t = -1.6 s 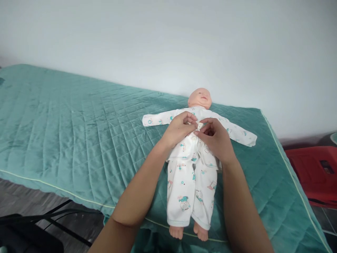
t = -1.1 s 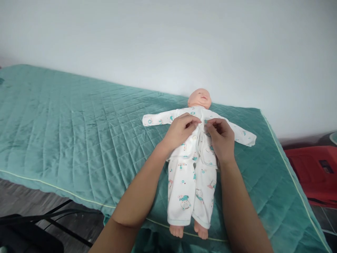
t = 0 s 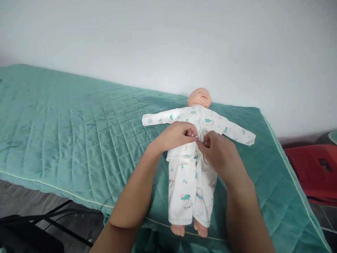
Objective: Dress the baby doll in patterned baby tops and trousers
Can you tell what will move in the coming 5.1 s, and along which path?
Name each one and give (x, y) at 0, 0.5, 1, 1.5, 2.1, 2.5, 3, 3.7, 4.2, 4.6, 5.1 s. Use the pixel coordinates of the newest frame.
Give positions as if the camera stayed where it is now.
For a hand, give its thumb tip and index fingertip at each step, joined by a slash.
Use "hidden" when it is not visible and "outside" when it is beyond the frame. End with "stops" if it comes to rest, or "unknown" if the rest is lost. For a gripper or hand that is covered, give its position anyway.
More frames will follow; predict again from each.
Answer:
left hand: (196, 139)/(195, 140) (206, 138)/(201, 139) (204, 138)/(201, 139) (201, 140)/(199, 140) (193, 141)/(198, 138) (196, 143)/(198, 137) (197, 137)/(200, 138) (179, 115)/(183, 111) (150, 125)/(149, 113) (145, 125)/(149, 113) (144, 123)/(145, 114)
right hand: (199, 141)/(207, 147) (204, 133)/(206, 143) (202, 132)/(202, 145) (206, 129)/(203, 137) (204, 131)/(202, 138) (204, 131)/(204, 136) (212, 127)/(210, 132) (225, 124)/(219, 126) (226, 138)/(234, 127) (241, 141)/(248, 135) (242, 145)/(250, 136)

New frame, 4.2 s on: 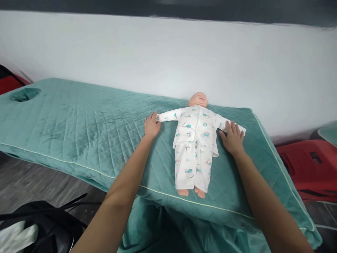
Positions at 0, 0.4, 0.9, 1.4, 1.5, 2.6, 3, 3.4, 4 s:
left hand: (158, 122)/(157, 112) (154, 122)/(157, 113) (153, 120)/(154, 114) (174, 153)/(180, 140) (173, 156)/(179, 145) (172, 191)/(175, 190) (189, 195)/(194, 188) (194, 184)/(198, 179) (192, 194)/(197, 192)
right hand: (221, 131)/(227, 122) (233, 134)/(240, 129) (234, 137)/(241, 129) (209, 164)/(210, 150) (209, 168)/(211, 154) (195, 194)/(191, 193) (210, 197)/(211, 185) (206, 190)/(205, 188) (214, 203)/(212, 201)

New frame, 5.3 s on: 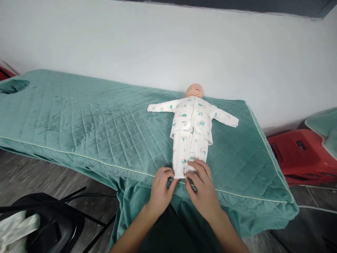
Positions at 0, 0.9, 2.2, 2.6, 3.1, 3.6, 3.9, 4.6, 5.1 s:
left hand: (176, 177)/(175, 177) (174, 148)/(174, 144) (186, 134)/(188, 132) (177, 135)/(180, 135) (174, 133)/(176, 134) (172, 133)/(173, 136) (172, 133)/(173, 136) (173, 134)/(174, 137) (179, 166)/(180, 163)
right hand: (190, 178)/(184, 177) (201, 165)/(197, 158) (196, 137)/(191, 131) (198, 142)/(192, 137) (193, 132)/(187, 128) (191, 157)/(187, 155) (189, 174)/(184, 171) (193, 175)/(188, 173) (197, 177)/(196, 175)

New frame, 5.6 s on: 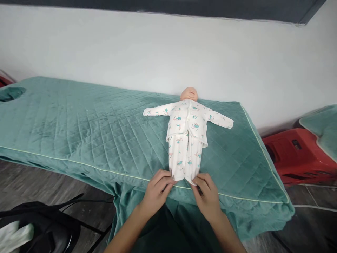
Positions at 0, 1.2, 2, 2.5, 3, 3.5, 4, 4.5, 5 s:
white patterned baby trousers: (185, 157) (185, 157) (184, 156) (184, 156) (184, 158) (186, 150) stops
left hand: (172, 181)/(175, 183) (175, 179)/(177, 174) (184, 133)/(185, 134) (174, 136)/(180, 136) (174, 115)/(178, 116) (177, 108)/(181, 110) (173, 116)/(175, 117) (170, 135)/(169, 130) (167, 135)/(170, 135)
right hand: (195, 183)/(192, 183) (193, 181)/(193, 177) (194, 135)/(186, 130) (193, 139)/(188, 136) (203, 118)/(203, 119) (201, 110)/(205, 114) (204, 120)/(205, 118) (200, 139)/(206, 132) (203, 140)/(204, 145)

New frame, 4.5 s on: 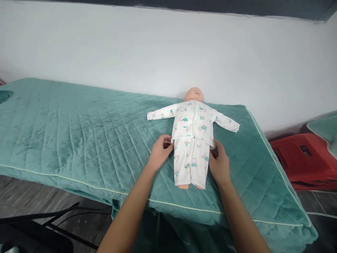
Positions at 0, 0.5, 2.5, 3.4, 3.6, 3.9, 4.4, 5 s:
left hand: (173, 145)/(172, 139) (170, 145)/(174, 145) (145, 119)/(148, 112) (146, 121)/(148, 110) (149, 121)/(152, 110) (150, 123)/(149, 115) (165, 148)/(168, 138) (171, 144)/(172, 145)
right hand: (207, 150)/(212, 141) (209, 150)/(211, 157) (235, 128)/(239, 123) (231, 132)/(237, 123) (224, 133)/(230, 123) (223, 135)/(231, 126) (210, 163)/(213, 147) (212, 157)/(210, 147)

